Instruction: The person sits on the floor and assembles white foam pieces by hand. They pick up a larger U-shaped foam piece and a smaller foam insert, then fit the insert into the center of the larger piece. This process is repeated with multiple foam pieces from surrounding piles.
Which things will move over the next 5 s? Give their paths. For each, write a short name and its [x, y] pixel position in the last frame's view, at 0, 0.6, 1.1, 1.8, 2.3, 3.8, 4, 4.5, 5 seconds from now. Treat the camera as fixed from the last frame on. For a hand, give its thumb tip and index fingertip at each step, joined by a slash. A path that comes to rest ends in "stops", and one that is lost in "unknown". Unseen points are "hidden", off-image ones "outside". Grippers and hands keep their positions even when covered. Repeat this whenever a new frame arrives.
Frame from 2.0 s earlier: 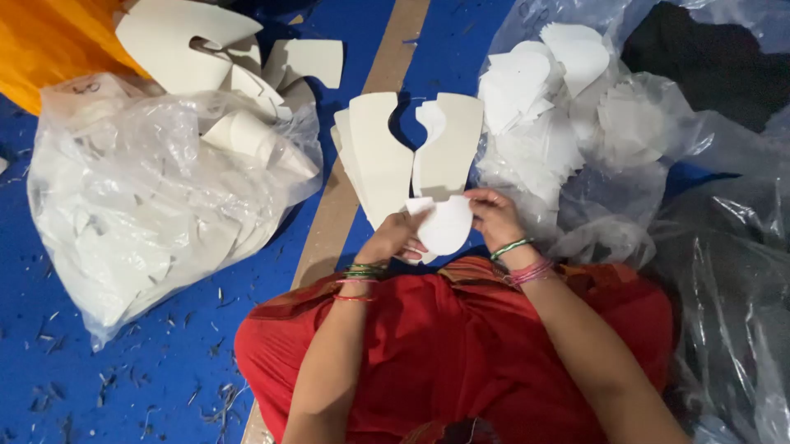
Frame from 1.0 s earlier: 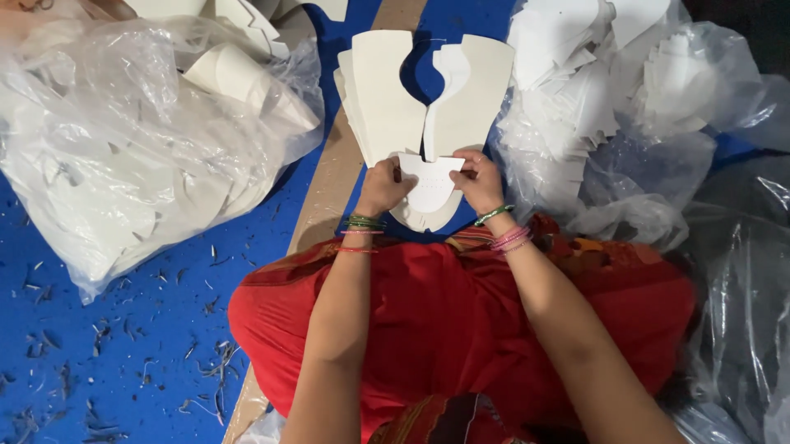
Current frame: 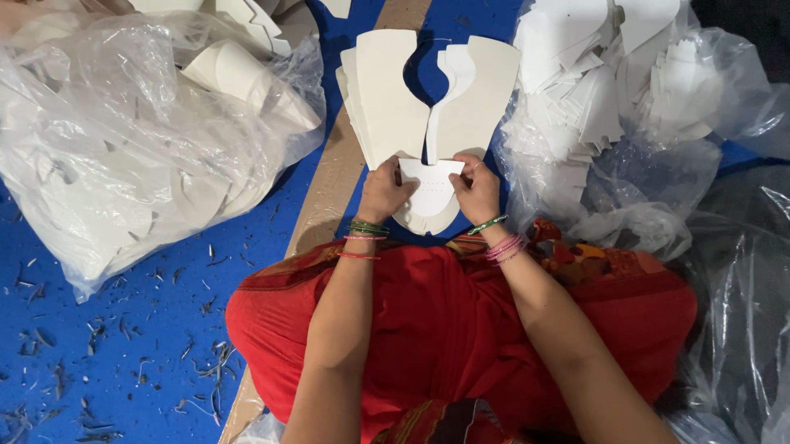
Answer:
small white foam insert: [430, 187] [434, 187] [432, 187] [430, 194] [427, 206] [433, 206] [433, 206] [454, 232] [416, 106]
cream U-shaped foam piece: [412, 127] [412, 127] [412, 127] [418, 142] [414, 147] [411, 151] [421, 147] [442, 130] outside
left hand: [416, 184]/[402, 172] [418, 185]/[405, 172] [422, 182]/[401, 157] [409, 190]/[418, 164] [406, 157]/[380, 135] [398, 145]/[349, 108] [394, 146]/[360, 115] [411, 78]/[409, 64] outside
right hand: [452, 174]/[457, 158] [452, 177]/[455, 160] [449, 176]/[454, 147] [432, 202]/[449, 163] [425, 216]/[427, 180] [458, 194]/[506, 157] [440, 202]/[469, 162] [494, 174]/[496, 156] outside

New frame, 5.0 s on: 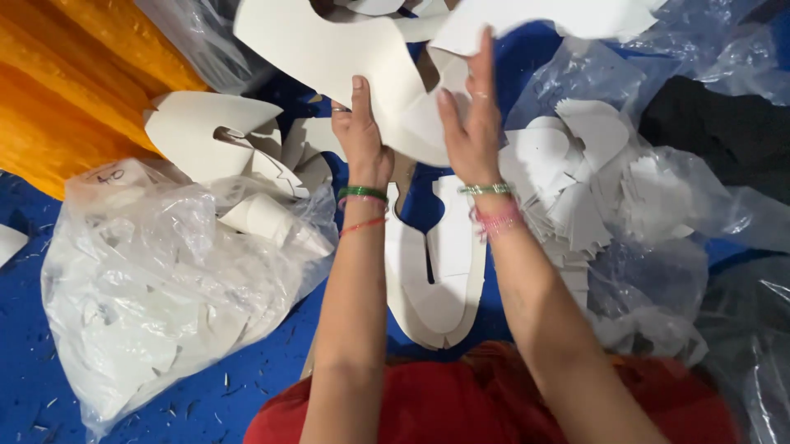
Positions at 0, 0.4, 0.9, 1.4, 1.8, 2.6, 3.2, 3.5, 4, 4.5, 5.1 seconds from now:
small white foam insert: [428, 184] [407, 137] [418, 106] stops
cream U-shaped foam piece: [401, 92] [365, 142] [375, 108] stops
cream U-shaped foam piece: [206, 133] [206, 133] [206, 133] [206, 133] [206, 133] [250, 131] [436, 209] [447, 185] [495, 187] [428, 237] [419, 226]
clear plastic bag of cream foam pieces: [175, 284] [175, 284] [193, 213] [208, 219] [185, 198] [241, 219] stops
left hand: [356, 80]/[359, 73] [359, 153]/[341, 163] [311, 206]/[307, 200] [343, 171]/[344, 169] [232, 62]/[230, 73] [263, 162]/[232, 151] [426, 193]/[420, 182] [451, 197]/[447, 173] [464, 197]/[460, 179] [407, 224]/[393, 211] [406, 209]/[384, 197]
right hand: [440, 93]/[490, 42] [427, 230]/[421, 214] [531, 328]/[493, 327] unknown

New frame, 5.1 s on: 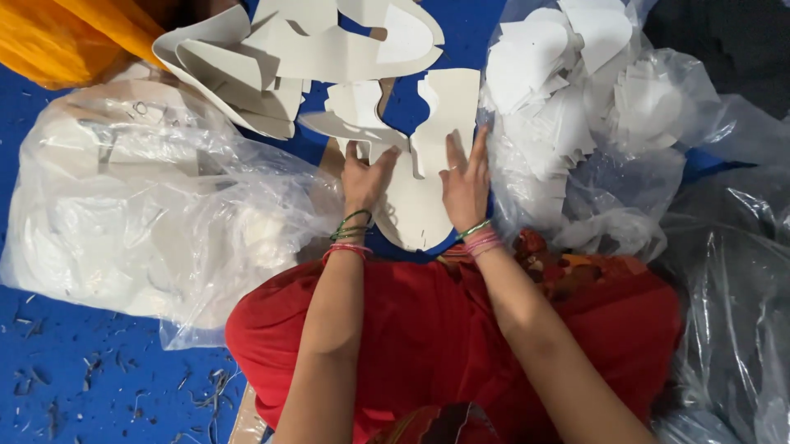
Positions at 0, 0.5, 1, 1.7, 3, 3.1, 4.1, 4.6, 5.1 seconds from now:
small white foam insert: hidden hidden hidden [613, 128] [424, 195] [424, 215] stops
left hand: [395, 159]/[369, 142] [380, 157]/[356, 131] [423, 172]/[385, 143] [416, 165]/[390, 140] [414, 201]/[412, 190] [414, 213]/[411, 206] [409, 213]/[400, 192] stops
right hand: [442, 175]/[443, 138] [416, 223]/[429, 164] [484, 165]/[485, 147] [619, 138]/[620, 135] [434, 199]/[432, 184] [434, 216]/[436, 202] [437, 211]/[443, 200] stops

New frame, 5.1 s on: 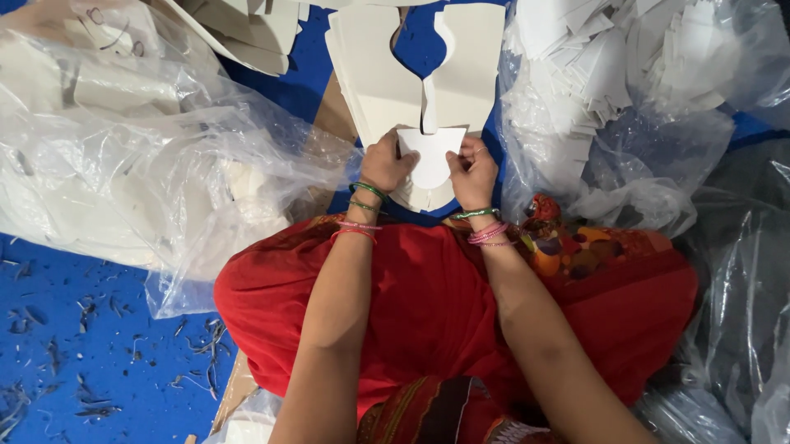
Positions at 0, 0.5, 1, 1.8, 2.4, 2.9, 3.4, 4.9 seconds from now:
cream U-shaped foam piece: [411, 101] [411, 101] [411, 101] [413, 102] [453, 122] outside outside outside
small white foam insert: [431, 157] [430, 154] [428, 153] [421, 145] [431, 60] outside outside outside
stack of white-lined U-shaped foam pieces: hidden hidden hidden hidden [380, 136] [380, 136] [380, 136] [103, 143]
left hand: [416, 155]/[406, 134] [416, 154]/[401, 126] [419, 153]/[394, 124] [386, 126]/[393, 104] [436, 103]/[418, 76] outside outside [85, 105]/[13, 46]
right hand: [448, 153]/[457, 141] [449, 151]/[458, 138] [446, 152]/[464, 120] [426, 145]/[436, 111] [489, 137]/[504, 125] outside outside outside

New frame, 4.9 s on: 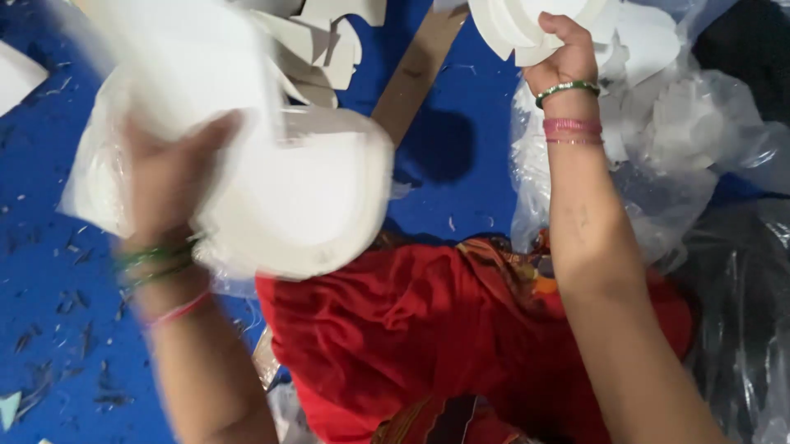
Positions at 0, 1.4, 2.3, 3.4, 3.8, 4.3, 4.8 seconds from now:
cream U-shaped foam piece: [504, 35] [466, 222] [445, 220] hidden hidden hidden hidden
cream U-shaped foam piece: [533, 22] [454, 166] [457, 128] [440, 159] stops
small white foam insert: [555, 10] [461, 199] [462, 168] [439, 204] stops
cream U-shaped foam piece: hidden hidden hidden [275, 39] [274, 51] [322, 105] [443, 111]
stack of white-lined U-shaped foam pieces: [253, 148] [181, 349] stops
loose pile of cream foam pieces: [315, 47] [315, 47] [315, 47] [315, 47] [321, 42] [312, 29] [345, 50]
left hand: [236, 126]/[201, 87] [186, 388]/[167, 393] [356, 108]/[393, 82] [305, 99]/[300, 85] [290, 102]/[284, 103] [294, 141]/[287, 132] [430, 130]/[426, 119]
right hand: [544, 23]/[541, 7] [485, 192]/[500, 169] [485, 175]/[541, 122] [430, 204]/[434, 174] [438, 202]/[442, 171] [374, 181]/[348, 176] [477, 156]/[484, 122]

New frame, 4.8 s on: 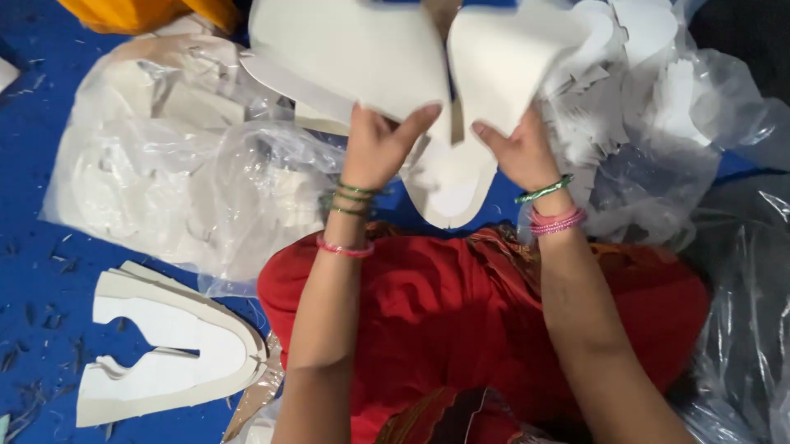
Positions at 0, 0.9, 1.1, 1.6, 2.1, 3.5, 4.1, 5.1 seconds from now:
cream U-shaped foam piece: [438, 92] [454, 146] [450, 145] [441, 152] stops
small white foam insert: hidden hidden hidden hidden [656, 110] [449, 204] stops
left hand: [428, 112]/[423, 101] [467, 178]/[451, 142] [467, 177]/[459, 143] [461, 178]/[455, 143] [463, 176]/[454, 140] [438, 199]/[426, 187] stops
right hand: [472, 137]/[479, 102] [478, 166]/[486, 137] [493, 161]/[499, 137] [590, 122]/[605, 121] [678, 145]/[682, 143] [464, 203]/[471, 191] stops

